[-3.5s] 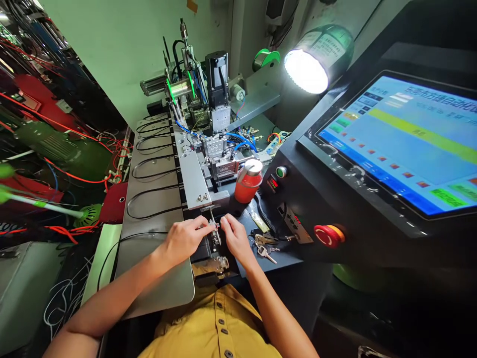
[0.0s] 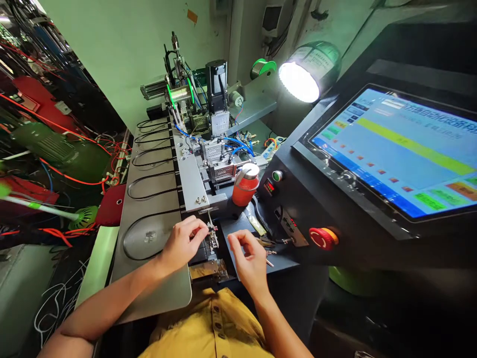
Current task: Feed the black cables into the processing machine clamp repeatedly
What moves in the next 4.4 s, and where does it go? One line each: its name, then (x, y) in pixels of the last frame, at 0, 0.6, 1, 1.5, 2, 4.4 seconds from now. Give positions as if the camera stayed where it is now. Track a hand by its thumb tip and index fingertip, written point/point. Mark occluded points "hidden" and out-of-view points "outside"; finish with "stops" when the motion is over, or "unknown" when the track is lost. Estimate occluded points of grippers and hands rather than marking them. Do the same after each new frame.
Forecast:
black cable: (123, 244) (122, 243) (122, 242) (121, 243) (120, 242) (124, 212)
left hand: (208, 229)/(208, 238) (207, 226)/(206, 235) (207, 226)/(206, 235) (206, 226)/(205, 235) (206, 228)/(207, 229) (105, 201)/(114, 201)
right hand: (230, 236)/(229, 246) (229, 230)/(230, 240) (214, 222)/(219, 234) (221, 229)/(213, 228) (215, 221)/(219, 233) unknown

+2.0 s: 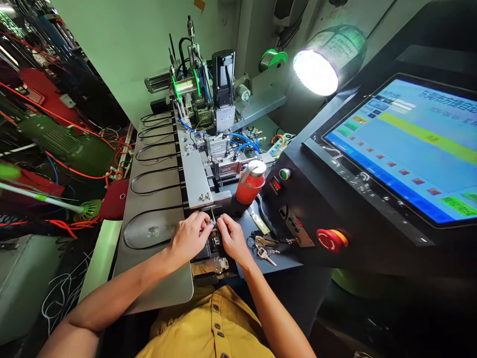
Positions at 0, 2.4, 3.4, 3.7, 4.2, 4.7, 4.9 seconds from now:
black cable: (123, 237) (127, 207) stops
black cable: hidden (98, 239) (106, 253) (105, 258) (95, 259) stops
left hand: (209, 225)/(210, 226) (108, 196)/(118, 196) (217, 241)/(217, 247) (221, 241)/(220, 248) (209, 225)/(209, 233) stops

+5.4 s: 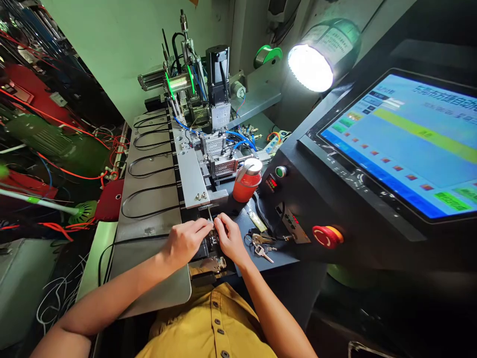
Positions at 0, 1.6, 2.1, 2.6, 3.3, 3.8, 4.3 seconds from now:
black cable: (101, 255) hidden hidden (73, 309) (127, 248) (119, 243) (119, 239)
right hand: (216, 219)/(218, 230) (275, 252)/(270, 240) (263, 247)/(258, 236) (245, 241)/(238, 234) (227, 236)/(224, 240) (235, 232)/(231, 236) (241, 229)/(238, 236)

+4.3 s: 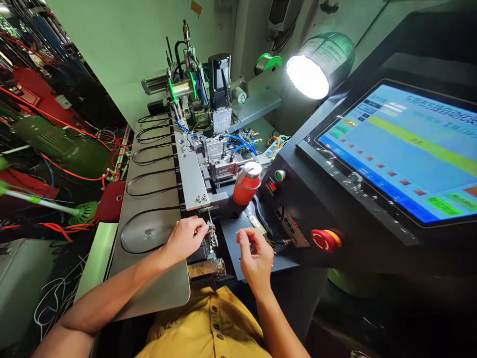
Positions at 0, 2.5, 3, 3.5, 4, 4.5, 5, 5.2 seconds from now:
black cable: (121, 239) (121, 209) stops
black cable: hidden hidden hidden (81, 248) (98, 264) (96, 270) (100, 277) (101, 272)
left hand: (207, 226)/(206, 235) (117, 221)/(112, 221) (124, 228)/(119, 226) (80, 193)/(84, 192) (216, 236)/(218, 240) (217, 243)/(216, 249) (208, 228)/(208, 237) (205, 225)/(204, 233)

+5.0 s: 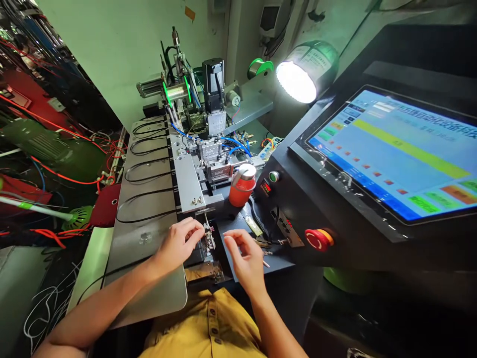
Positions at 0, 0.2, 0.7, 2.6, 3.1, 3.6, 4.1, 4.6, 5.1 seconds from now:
black cable: (93, 283) (95, 278) (93, 281) hidden hidden (97, 279) (117, 246) (125, 251) (116, 246)
right hand: (227, 237)/(224, 242) (233, 234)/(230, 241) (217, 227)/(218, 237) (256, 245)/(248, 240) (245, 242)/(237, 239) (241, 245)/(233, 241) (218, 246)/(218, 253) (219, 251)/(220, 262) (230, 236)/(229, 246)

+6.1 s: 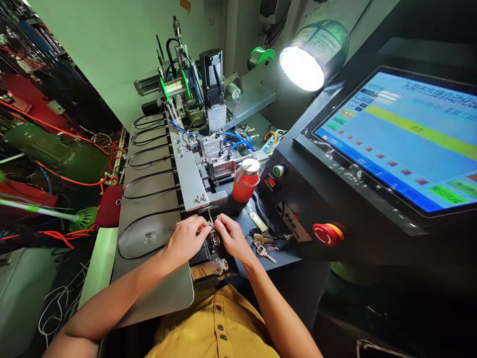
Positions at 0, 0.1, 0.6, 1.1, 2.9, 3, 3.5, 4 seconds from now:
black cable: (118, 246) (117, 244) (110, 240) (113, 247) (119, 216) stops
black cable: hidden hidden hidden hidden (101, 250) (99, 271) (108, 260) (100, 271)
left hand: (208, 227)/(208, 230) (207, 228)/(209, 227) (206, 234)/(213, 229) (204, 230)/(210, 227) (95, 194)/(105, 201) (124, 191)/(134, 198) (217, 252)/(217, 258) (217, 241)/(217, 250)
right hand: (216, 221)/(220, 231) (216, 221)/(220, 231) (216, 221)/(220, 231) (221, 220)/(222, 231) (247, 249)/(242, 241) (241, 249)/(234, 243) (221, 253)/(227, 263) (225, 242)/(221, 248)

